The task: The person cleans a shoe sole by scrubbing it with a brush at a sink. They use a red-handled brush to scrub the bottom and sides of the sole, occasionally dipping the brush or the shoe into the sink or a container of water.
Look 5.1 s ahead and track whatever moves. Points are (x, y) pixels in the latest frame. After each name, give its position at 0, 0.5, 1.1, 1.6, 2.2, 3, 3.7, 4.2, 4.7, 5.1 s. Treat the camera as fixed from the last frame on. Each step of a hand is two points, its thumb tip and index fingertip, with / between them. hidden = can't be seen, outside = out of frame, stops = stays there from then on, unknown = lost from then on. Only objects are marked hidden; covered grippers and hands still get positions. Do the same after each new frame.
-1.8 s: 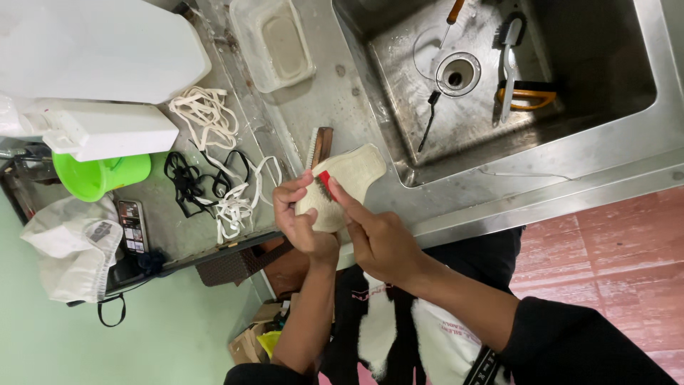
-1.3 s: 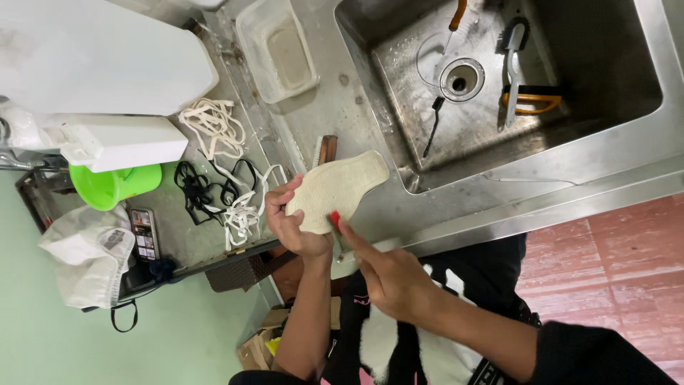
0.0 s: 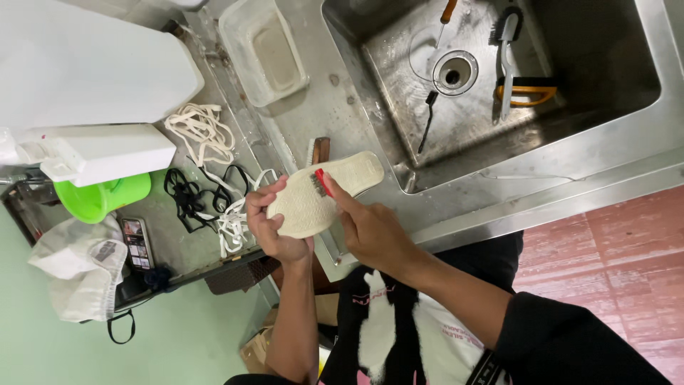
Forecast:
sneaker with cream sole: (324, 192) (322, 193) (321, 193) (335, 198) (343, 198) (347, 189) (344, 191) (349, 189) (349, 191) (338, 192)
red-handled brush: (327, 187) (401, 129) (429, 169) (341, 235) (343, 236) (319, 212) (316, 218) (326, 231) (326, 205) (333, 230)
left hand: (279, 219)/(270, 207) (272, 218)/(264, 202) (269, 222)/(263, 204) (276, 233)/(288, 217) (307, 232)/(312, 218) (301, 215)/(305, 207) (292, 217)/(301, 203) (264, 225)/(317, 198) (267, 231)/(312, 210) (257, 219)/(290, 215)
right hand: (344, 215)/(322, 176) (399, 155)/(387, 127) (435, 177)/(427, 165) (361, 253)/(336, 229) (380, 265)/(348, 236) (351, 242)/(325, 213) (349, 250)/(326, 219) (365, 263)/(335, 233) (357, 244)/(335, 209) (362, 259)/(332, 233)

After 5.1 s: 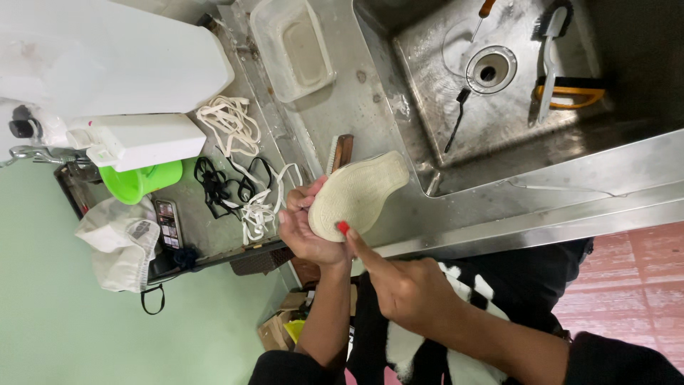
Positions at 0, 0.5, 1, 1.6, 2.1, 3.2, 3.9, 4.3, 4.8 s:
sneaker with cream sole: (356, 194) (357, 191) (357, 191) (357, 194) (351, 198) (398, 274) (389, 227) (362, 209) (369, 209)
red-handled brush: (347, 233) (337, 210) (354, 213) (359, 195) (371, 226) (523, 270) (468, 253) (431, 248) (435, 256)
left hand: (276, 216)/(308, 213) (315, 207)/(305, 209) (315, 209)/(304, 210) (309, 211)/(301, 214) (303, 216)/(297, 215) (314, 271)/(294, 250) (219, 244)/(191, 244) (213, 245)/(160, 223) (212, 245)/(158, 217)
right hand: (375, 264)/(347, 236) (369, 239)/(339, 208) (376, 243)/(350, 209) (378, 222)/(362, 192) (387, 258)/(366, 228) (470, 309)/(483, 252) (431, 279)/(437, 208) (393, 264)/(406, 201) (398, 268)/(414, 206)

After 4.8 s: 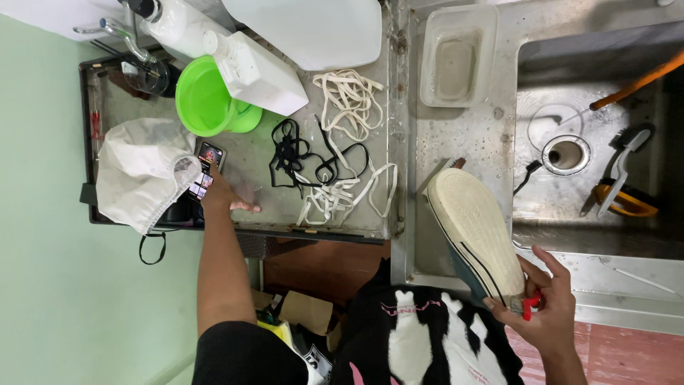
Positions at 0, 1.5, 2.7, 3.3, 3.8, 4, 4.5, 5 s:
sneaker with cream sole: (476, 236) (532, 234) (577, 236) (568, 128) (528, 141) (532, 141) stops
red-handled brush: (531, 305) (597, 291) hidden (438, 254) stops
orange faucet hose: (641, 82) (641, 82) (641, 82) (648, 89) (646, 104) (637, 109) (654, 107) (645, 112)
left hand: (258, 211)/(210, 160) (543, 320)/(462, 207) (539, 263)/(522, 254) (567, 127)/(558, 103) (514, 143)/(509, 125) (516, 143)/(514, 125) stops
right hand: (489, 303)/(535, 250) (553, 301)/(598, 245) (664, 98)/outside (647, 103)/(646, 94) (640, 118)/(632, 115) (633, 120)/(620, 125) (643, 119)/(630, 122) (631, 123)/(618, 127)

